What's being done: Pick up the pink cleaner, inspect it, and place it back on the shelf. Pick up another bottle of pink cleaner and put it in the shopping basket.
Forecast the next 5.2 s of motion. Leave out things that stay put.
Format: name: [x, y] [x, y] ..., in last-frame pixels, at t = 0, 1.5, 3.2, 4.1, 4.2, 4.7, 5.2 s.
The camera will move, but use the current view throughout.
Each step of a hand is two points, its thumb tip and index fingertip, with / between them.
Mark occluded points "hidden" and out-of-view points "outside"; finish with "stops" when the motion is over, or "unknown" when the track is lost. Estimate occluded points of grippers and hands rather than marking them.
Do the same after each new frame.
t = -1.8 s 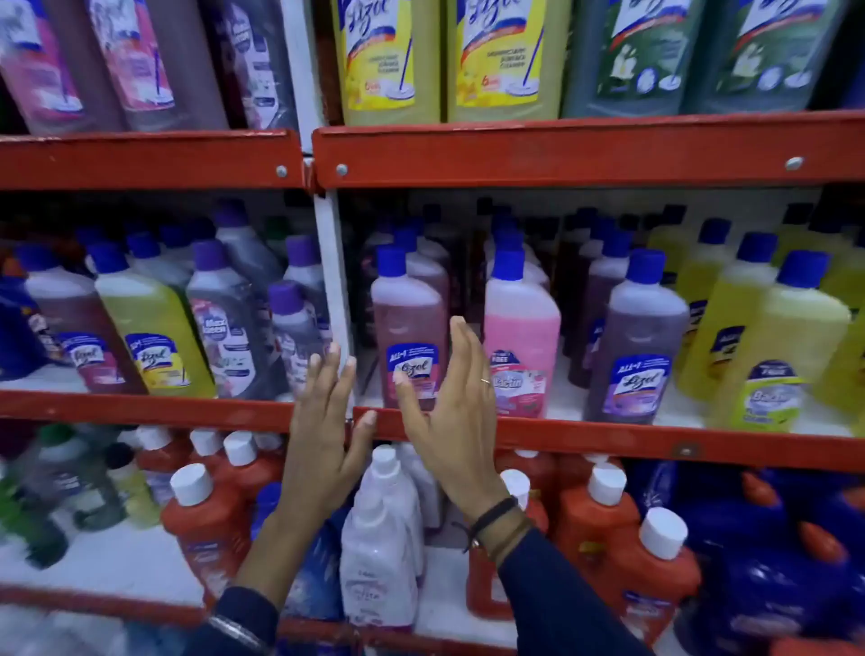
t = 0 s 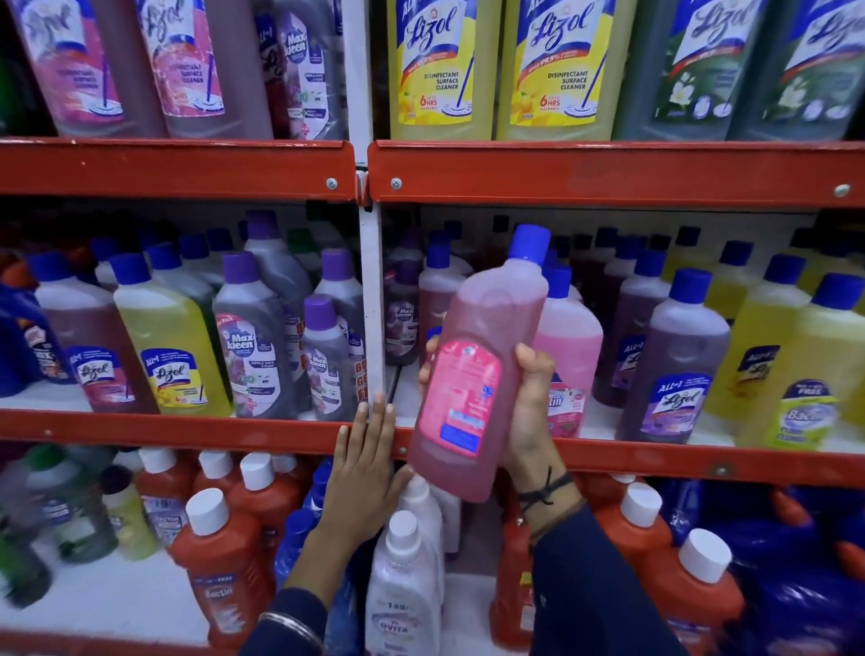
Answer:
dark pink Lizol bottle: [476, 368] [440, 354] stops
bright pink Bactin bottle: [568, 354] [568, 354] [581, 393] [621, 372] [664, 377] outside outside
left hand: [415, 458]/[386, 405] [439, 460]/[394, 401] [456, 468]/[410, 414] [562, 449]/[543, 389] [661, 472]/[628, 383] outside outside
right hand: [487, 340]/[446, 345] [504, 362]/[557, 347] [596, 377]/[517, 356] [598, 373]/[620, 325] [646, 377]/[669, 327] outside outside

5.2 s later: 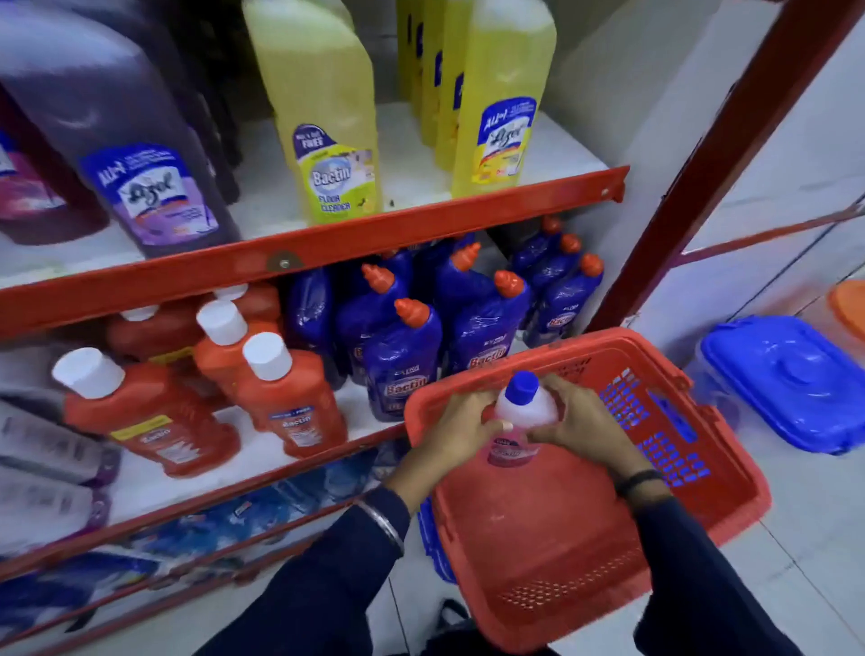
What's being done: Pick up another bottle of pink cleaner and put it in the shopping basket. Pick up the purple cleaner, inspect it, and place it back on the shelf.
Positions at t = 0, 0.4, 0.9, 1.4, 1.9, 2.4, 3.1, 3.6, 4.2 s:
purple Lizol bottle: [115, 135] [115, 135] [115, 135] [115, 135] [115, 135] [104, 107] [71, 192] [112, 74] [131, 120]
left hand: [510, 424]/[512, 390] [507, 432]/[503, 427] [510, 442]/[504, 424] [274, 348]/[281, 313] [46, 284]/outside [55, 303]/[10, 247] [39, 308]/[24, 258] [64, 311]/[13, 249] [100, 314]/[4, 242]
right hand: [527, 441]/[525, 391] [527, 452]/[525, 419] [524, 447]/[524, 413] [392, 347]/[393, 315] [65, 195]/[175, 104] [27, 167]/[139, 80] [11, 146]/[16, 130] [1, 84]/[172, 33] [38, 148]/[190, 93]

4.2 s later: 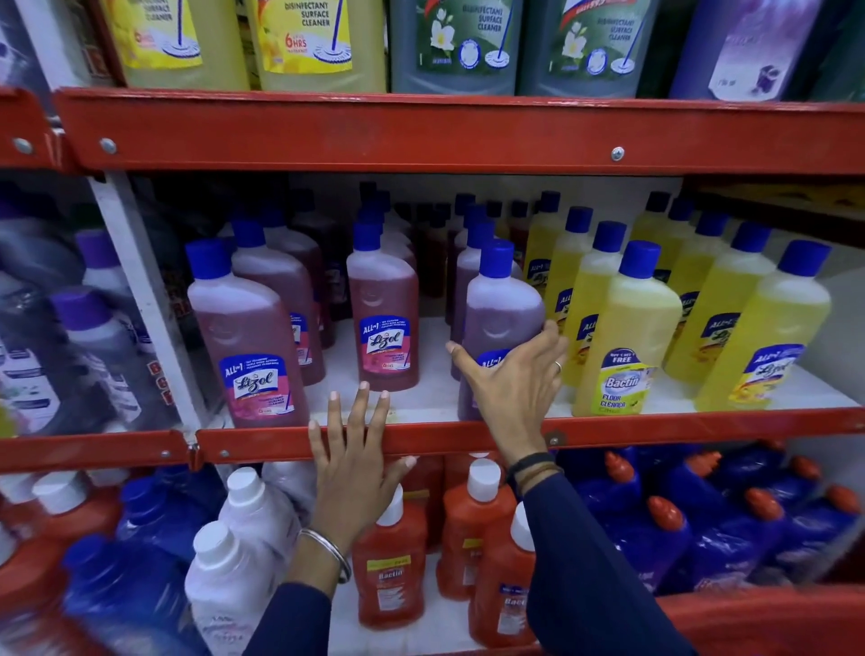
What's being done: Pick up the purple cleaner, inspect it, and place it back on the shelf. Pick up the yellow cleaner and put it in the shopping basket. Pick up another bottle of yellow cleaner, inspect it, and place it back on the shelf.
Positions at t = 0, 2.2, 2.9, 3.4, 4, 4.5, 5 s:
purple Lizol bottle: [499, 331] [482, 338] stops
yellow Bactin bottle: [626, 334] [766, 446] outside outside outside outside hidden
left hand: [414, 455]/[382, 392] [537, 473]/[530, 434] outside/[849, 617] outside outside [703, 465]/[665, 415] [601, 467]/[568, 404]
right hand: [448, 344]/[542, 320] [713, 474]/[649, 418] outside outside outside [824, 477]/[826, 453] [713, 351]/[816, 326]

